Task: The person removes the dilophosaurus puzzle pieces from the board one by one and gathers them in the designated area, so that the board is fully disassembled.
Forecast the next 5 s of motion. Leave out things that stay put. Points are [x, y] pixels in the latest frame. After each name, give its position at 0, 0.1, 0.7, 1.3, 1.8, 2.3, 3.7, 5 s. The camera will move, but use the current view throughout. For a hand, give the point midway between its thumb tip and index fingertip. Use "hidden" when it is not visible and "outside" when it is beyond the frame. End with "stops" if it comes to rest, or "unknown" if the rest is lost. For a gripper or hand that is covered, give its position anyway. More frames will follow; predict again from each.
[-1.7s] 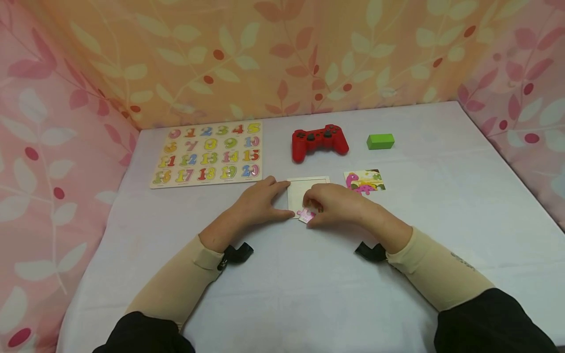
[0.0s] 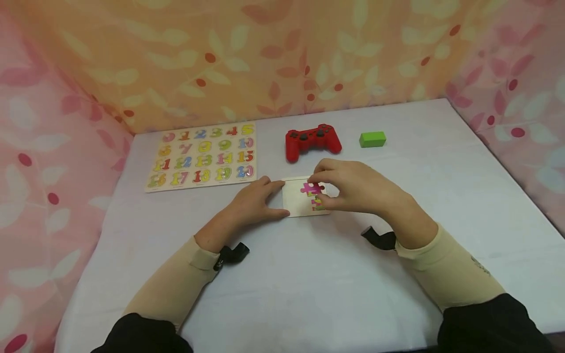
pink jigsaw piece: [312, 189] [316, 185] [360, 174] [361, 189] [360, 193] stops
right hand: [316, 193] [320, 189] [360, 176] [360, 193] [360, 194] [357, 196] [333, 176] [317, 207]

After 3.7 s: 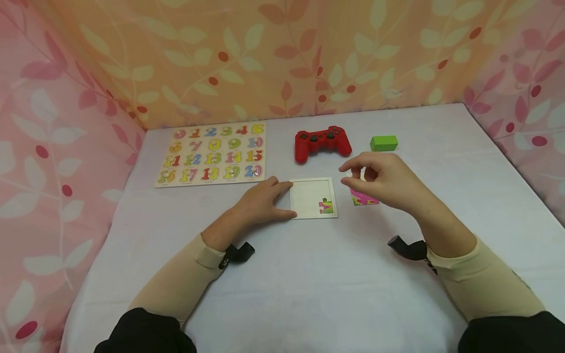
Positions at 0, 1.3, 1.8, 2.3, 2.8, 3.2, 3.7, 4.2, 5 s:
green and pink corner jigsaw piece: [326, 206] [326, 206] [326, 205] [334, 192] [368, 175] [383, 172] [388, 187] [386, 194] [383, 195]
right hand: [343, 178] [325, 210] [325, 209] [333, 193] [362, 176] [383, 173] [389, 189] [385, 198] [388, 202]

